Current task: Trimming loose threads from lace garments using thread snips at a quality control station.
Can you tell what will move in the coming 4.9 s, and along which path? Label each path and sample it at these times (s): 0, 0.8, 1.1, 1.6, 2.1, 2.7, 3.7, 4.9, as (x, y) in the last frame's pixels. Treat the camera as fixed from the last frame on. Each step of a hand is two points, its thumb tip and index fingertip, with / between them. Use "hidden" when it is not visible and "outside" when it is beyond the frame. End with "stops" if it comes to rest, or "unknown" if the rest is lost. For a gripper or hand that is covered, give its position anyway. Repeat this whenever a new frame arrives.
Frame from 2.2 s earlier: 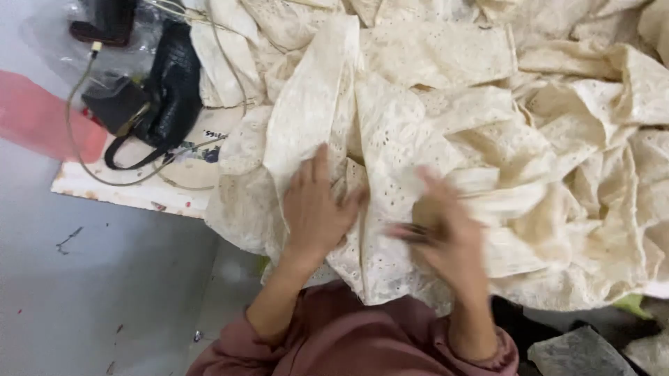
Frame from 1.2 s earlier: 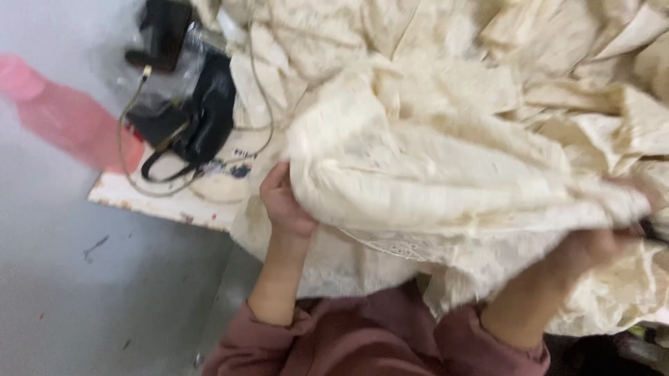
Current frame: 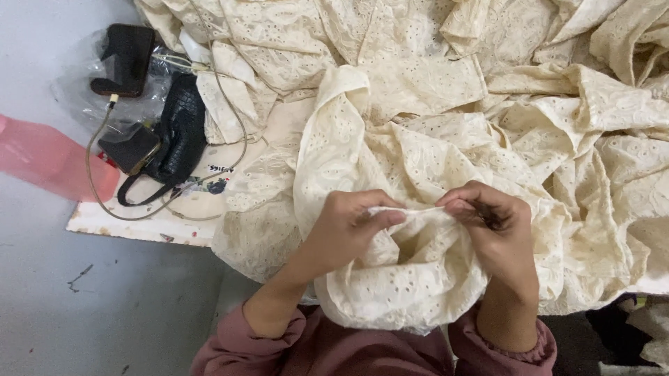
cream lace garment: (402, 240) (411, 228) (414, 220) (404, 194) (379, 195) (401, 173) (372, 205) (315, 223)
black thread snips: (491, 215) (559, 188) (587, 163) (594, 145) (510, 206) (642, 110) (506, 245) (460, 151)
left hand: (407, 218)/(406, 223) (371, 190)/(351, 187) (308, 116)/(294, 88) (317, 167)/(320, 170) (444, 293)/(438, 236) (396, 260)/(447, 275) (305, 134)/(294, 164) (384, 90)/(403, 83)
right hand: (443, 199)/(438, 201) (506, 167)/(504, 182) (524, 151)/(524, 166) (544, 119)/(547, 101) (472, 198)/(483, 190) (563, 86)/(594, 105) (474, 259)/(467, 227) (411, 166)/(414, 155)

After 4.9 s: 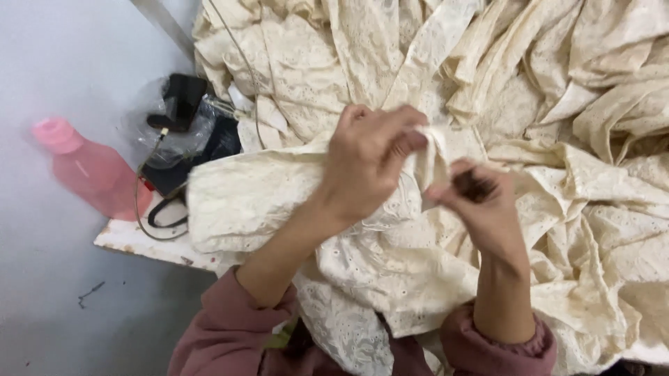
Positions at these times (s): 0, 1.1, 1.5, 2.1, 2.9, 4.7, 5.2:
cream lace garment: (350, 235) (391, 196) (431, 173) (415, 229) (406, 248) (415, 223) (411, 221)
black thread snips: (473, 187) (602, 213) outside (514, 283) (548, 257) (536, 281) (518, 265)
left hand: (418, 134)/(433, 130) (270, 29)/(284, 38) outside (355, 187)/(345, 164) (368, 163)/(353, 139) (467, 264)/(465, 266) (489, 264)/(467, 258)
right hand: (432, 196)/(435, 188) (560, 231)/(559, 231) outside (519, 262)/(511, 263) (512, 246)/(508, 241) (529, 285)/(534, 274) (510, 272)/(534, 266)

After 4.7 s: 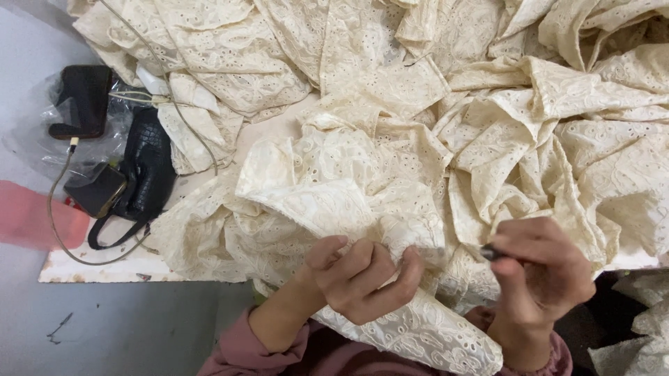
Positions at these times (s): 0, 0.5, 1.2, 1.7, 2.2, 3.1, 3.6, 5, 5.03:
cream lace garment: (345, 219) (341, 217) (349, 221) (342, 238) (332, 237) (310, 241) (305, 236) (396, 255) (396, 254)
black thread snips: (495, 252) (477, 232) (463, 229) (494, 234) (528, 225) (456, 214) (473, 214) hidden hidden
left hand: (408, 260)/(410, 258) (434, 253)/(412, 248) (384, 210)/(388, 200) (218, 241)/(246, 244) (187, 189)/(197, 201) (382, 218)/(381, 148) (188, 146)/(146, 97) (370, 180)/(379, 156) (358, 162)/(365, 142)
right hand: (488, 260)/(493, 243) (470, 241)/(495, 230) (426, 247)/(468, 191) (483, 205)/(492, 205) (508, 199)/(512, 197) (407, 219)/(410, 223) (442, 215)/(443, 205) (607, 298)/(618, 283) (618, 307)/(624, 281)

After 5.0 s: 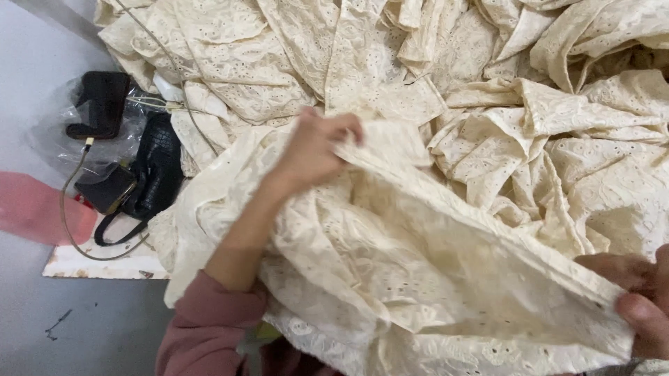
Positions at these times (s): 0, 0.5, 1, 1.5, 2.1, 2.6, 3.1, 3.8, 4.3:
cream lace garment: (392, 256) (369, 217) (351, 237) (351, 257) (344, 243) (350, 254) (325, 238) (309, 237) (307, 238)
black thread snips: hidden (633, 224) (546, 173) (524, 250) (618, 229) (583, 236) (534, 235) (431, 255) (432, 256)
left hand: (359, 171)/(366, 152) (262, 111)/(240, 98) (279, 214)/(292, 233) (356, 218)/(341, 207) (244, 193)/(232, 190) (264, 184)/(260, 162) (405, 237)/(416, 242) (406, 245)/(412, 256) (407, 245)/(408, 261)
right hand: (595, 305)/(600, 281) (610, 202)/(597, 176) (550, 173)/(545, 151) (480, 243)/(471, 234) (574, 205)/(569, 210) (539, 222)/(531, 215) (496, 207)/(517, 190) (432, 266)/(438, 247) (430, 265)/(442, 245)

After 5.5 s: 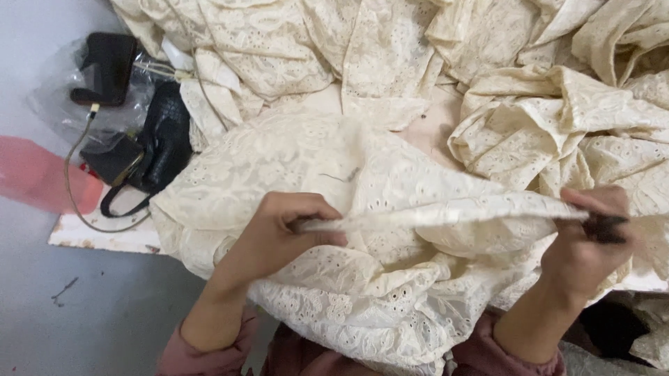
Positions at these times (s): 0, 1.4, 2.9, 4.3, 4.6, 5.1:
cream lace garment: (355, 235) (352, 226) (337, 245) (345, 225) (345, 224) (348, 228)
black thread snips: (603, 227) (497, 266) (544, 194) (452, 234) (447, 235) (494, 236)
left hand: (350, 244)/(343, 238) (352, 218)/(351, 240) (400, 235)/(408, 227) (412, 243)/(414, 235) (410, 238)/(416, 230) (410, 237)/(414, 227)
right hand: (566, 196)/(573, 197) (540, 245)/(561, 228) (511, 175)/(517, 164) (445, 239)/(469, 227) (442, 242)/(465, 226) (491, 207)/(482, 219)

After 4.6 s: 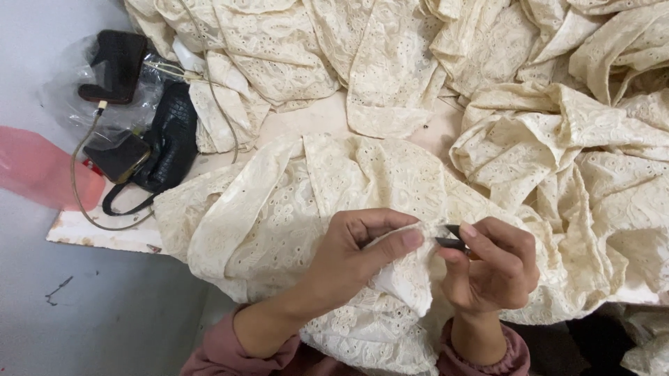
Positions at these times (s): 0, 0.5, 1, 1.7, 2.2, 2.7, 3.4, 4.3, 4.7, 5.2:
cream lace garment: (355, 225) (357, 230) (386, 225) (374, 244) (392, 237) (388, 184) (408, 212) (354, 227) (351, 232) (362, 237)
black thread snips: (455, 238) (498, 241) (536, 234) (588, 225) (632, 223) outside outside (614, 246) (571, 229) (558, 312)
left hand: (420, 239)/(425, 232) (420, 239)/(423, 230) (294, 118)/(303, 112) (392, 207)/(385, 224) (397, 211)/(365, 198) outside (351, 104)/(376, 91) (269, 213)/(272, 207) (327, 256)/(328, 244) (306, 165)/(323, 156)
right hand: (450, 245)/(471, 230) (495, 213)/(487, 224) outside/(662, 251) (585, 176)/(544, 149) unknown

